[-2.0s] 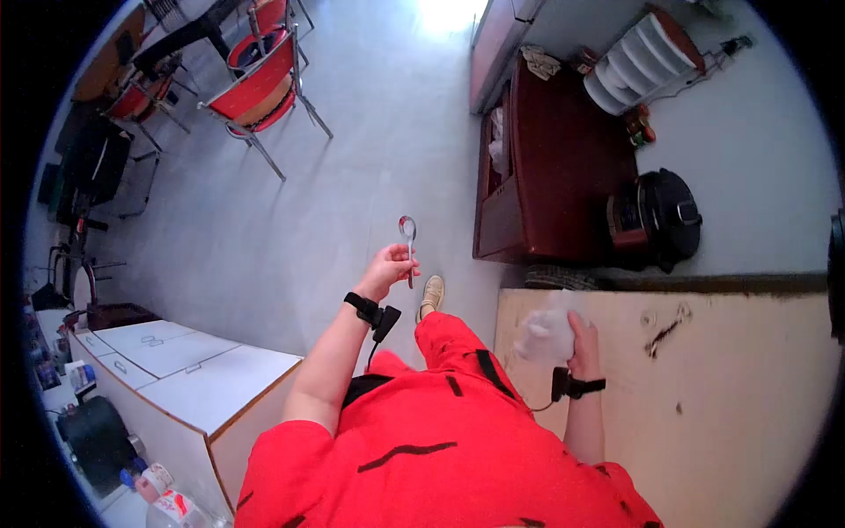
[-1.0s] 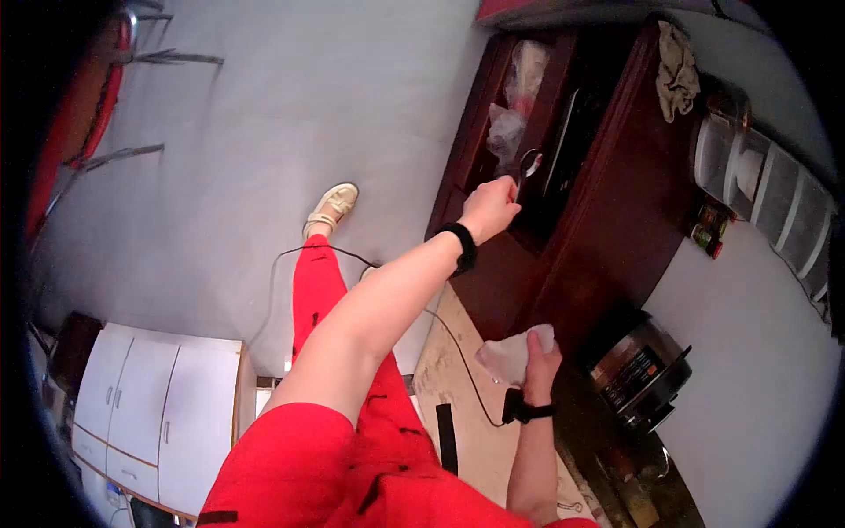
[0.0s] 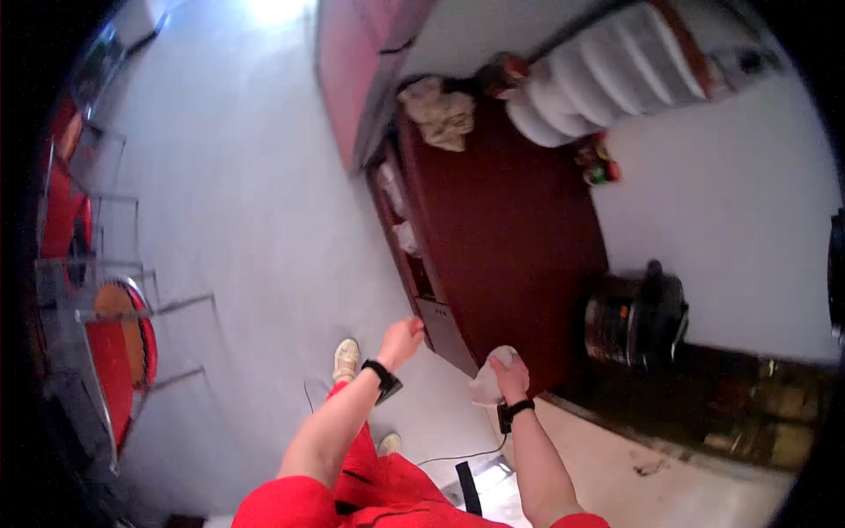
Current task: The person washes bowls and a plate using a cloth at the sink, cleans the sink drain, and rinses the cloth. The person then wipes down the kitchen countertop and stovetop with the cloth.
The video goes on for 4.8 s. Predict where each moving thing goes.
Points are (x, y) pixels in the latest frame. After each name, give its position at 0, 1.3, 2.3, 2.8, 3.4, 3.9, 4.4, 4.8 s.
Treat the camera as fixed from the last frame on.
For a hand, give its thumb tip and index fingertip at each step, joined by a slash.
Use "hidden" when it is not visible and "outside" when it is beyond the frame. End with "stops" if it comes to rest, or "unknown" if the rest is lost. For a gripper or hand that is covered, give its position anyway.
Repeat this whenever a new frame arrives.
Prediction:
white towel: (494, 376) hidden (602, 377) (619, 332) (602, 322) (603, 330) (597, 349) (597, 352)
large jar with red lid: (504, 75) (504, 75) (504, 75) (505, 66) (534, 115) (594, 170) (609, 171) (604, 172)
right hand: (490, 355)/(508, 351) (561, 463)/(558, 455) (625, 373)/(617, 365) (637, 331)/(623, 330) (623, 319)/(611, 321) (628, 332)/(613, 334) (619, 353)/(602, 357) (614, 357)/(602, 361)

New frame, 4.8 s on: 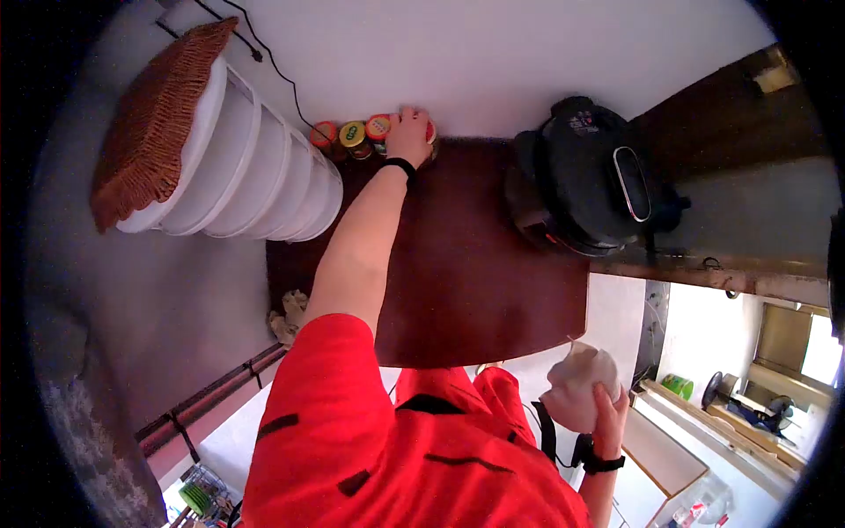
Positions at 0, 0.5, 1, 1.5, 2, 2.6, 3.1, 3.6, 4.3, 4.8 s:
white towel: (581, 387) (591, 351) (600, 282) (611, 249) (615, 258) (622, 393) (689, 452) (733, 418) (763, 383) (788, 376)
black electric pressure cooker: (581, 178) (581, 178) (583, 179) (564, 171) (576, 166) (572, 168) (572, 168) (572, 168) hidden hidden
left hand: (426, 139)/(425, 113) (494, 164)/(483, 153) (521, 151)/(511, 147) (501, 192)/(483, 182) (526, 195)/(522, 196) (548, 358)/(544, 343) (667, 444)/(677, 421) (734, 404)/(727, 406) (769, 378)/(767, 378) (782, 375)/(784, 375)
right hand: (598, 384)/(600, 370) (615, 338)/(615, 321) (623, 247)/(623, 235) (634, 209)/(631, 198) (644, 232)/(635, 221) (642, 374)/(637, 361) (691, 445)/(696, 436) (723, 416)/(731, 405) (751, 391)/(749, 389) (786, 371)/(789, 367)

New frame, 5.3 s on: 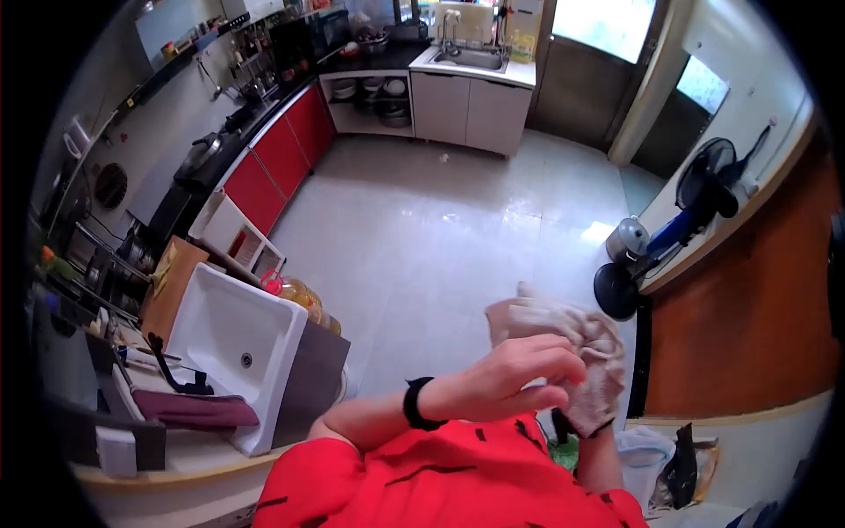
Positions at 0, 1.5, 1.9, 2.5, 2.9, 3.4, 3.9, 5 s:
white towel: (570, 350) (497, 74) (509, 57) (522, 79) (515, 61) stops
cream dishcloth: hidden (453, 16) (453, 16) (453, 16) (453, 16) (451, 15) (478, 41) (463, 49)
left hand: (560, 400)/(577, 375) (449, 1)/(452, 1) (425, 35)/(427, 32) (426, 45)/(426, 45) (438, 59)/(438, 59) (443, 68)/(443, 68) (443, 67)/(444, 69) (447, 53)/(448, 54)
right hand: (557, 350)/(572, 315) (503, 73)/(501, 71) (512, 55)/(510, 56) (519, 85)/(519, 85) (470, 23)/(472, 19) (455, 14)/(454, 12) (481, 34)/(480, 35) (461, 45)/(457, 44)

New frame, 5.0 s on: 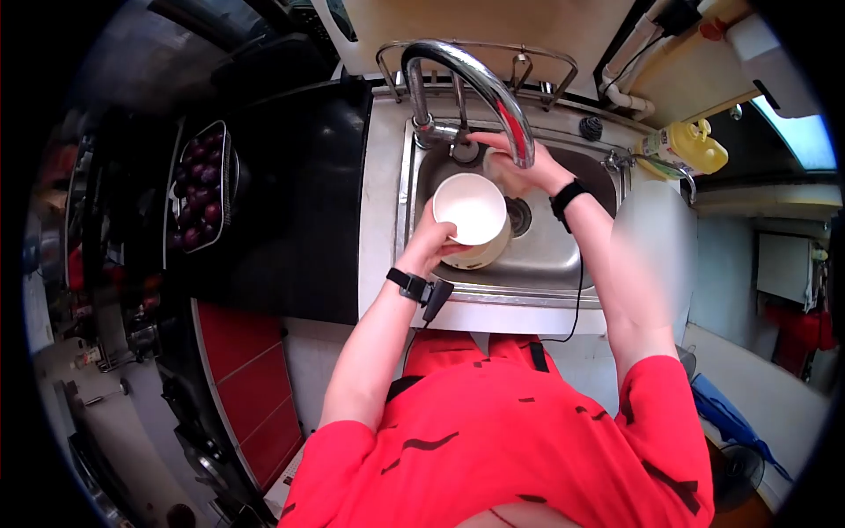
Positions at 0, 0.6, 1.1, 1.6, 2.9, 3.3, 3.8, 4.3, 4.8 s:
cream dishcloth: (503, 172) (481, 163) (482, 164) (532, 171) (485, 214) (523, 214) (531, 181) (468, 174) (518, 233)
small white bowl: (469, 209) (490, 221) (501, 214) (500, 212) (491, 193) (496, 207) (495, 198) (483, 210) (486, 198)
left hand: (454, 230)/(451, 190) (473, 241)/(471, 204) (486, 235)/(482, 197) (488, 233)/(480, 191) (469, 186)/(466, 169) (497, 175)/(505, 168) (452, 187)/(477, 177) (463, 185)/(478, 181) (442, 185)/(462, 177)
right hand: (495, 152)/(476, 136) (481, 151)/(457, 143) (499, 162)/(469, 141) (526, 161)/(525, 138) (502, 216)/(486, 207) (498, 228)/(492, 210) (531, 182)/(529, 171) (472, 205)/(465, 183) (525, 185)/(502, 183)

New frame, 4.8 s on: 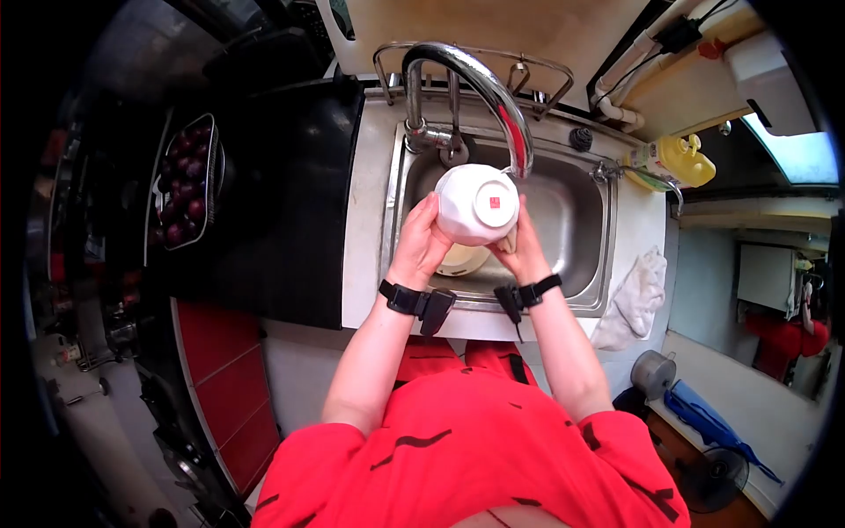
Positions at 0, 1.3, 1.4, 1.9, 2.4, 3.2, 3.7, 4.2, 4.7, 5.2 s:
cream dishcloth: (506, 240) (477, 225) (475, 219) (483, 232) (449, 231) (472, 223) (469, 236) (465, 244) (516, 215) (499, 196)
small white bowl: (477, 205) (482, 208) (481, 199) (455, 183) (319, 241) (300, 258) stops
small white bowl: (464, 244) (464, 244) (464, 244) (464, 244) (448, 227) (499, 195) (523, 204) (505, 215) (503, 217) (483, 206)
left hand: (434, 191)/(454, 183) (462, 197)/(464, 178) (469, 200)/(463, 180) (418, 193)/(445, 152) (309, 257)/(298, 231) (464, 201)/(434, 177) (464, 201)/(447, 182) (459, 206)/(449, 187) (443, 189)/(464, 190) (429, 193)/(452, 184)
right hand: (516, 193)/(492, 190) (497, 235)/(491, 229) (488, 237)/(484, 230) (486, 244)/(480, 226) (456, 251)/(453, 247) (459, 227)/(454, 211) (470, 241)/(465, 225) (481, 237)/(473, 228) (497, 220)/(485, 202) (489, 215)/(493, 194)

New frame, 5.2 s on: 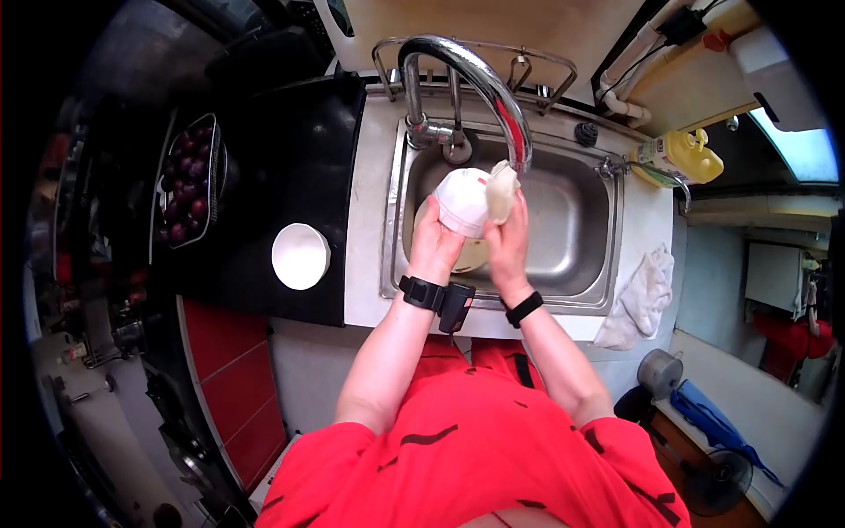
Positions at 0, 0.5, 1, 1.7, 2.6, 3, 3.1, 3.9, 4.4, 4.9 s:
cream dishcloth: (500, 191) (484, 178) (498, 172) (512, 218) (475, 227) (464, 245) (471, 232) (530, 217) (480, 233) (483, 220)
small white bowl: (467, 202) (494, 228) (472, 193) (480, 204) (490, 201) (485, 204) (489, 206) (454, 208) (488, 207) (490, 191)
left hand: (430, 189)/(454, 180) (467, 209)/(480, 211) (439, 185)/(457, 179) (434, 193)/(454, 185) (460, 207)/(462, 180) (456, 203)/(455, 180) (456, 201)/(458, 179) (430, 212)/(430, 189) (464, 216)/(464, 191) (467, 205)/(461, 180)
right hand: (491, 211)/(495, 190) (490, 177)/(481, 186) (499, 187)/(502, 168) (510, 191)/(489, 186) (499, 233)/(494, 229) (481, 237)/(472, 229) (491, 235)/(480, 225) (549, 199)/(540, 198) (473, 251)/(473, 222) (485, 238)/(481, 230)

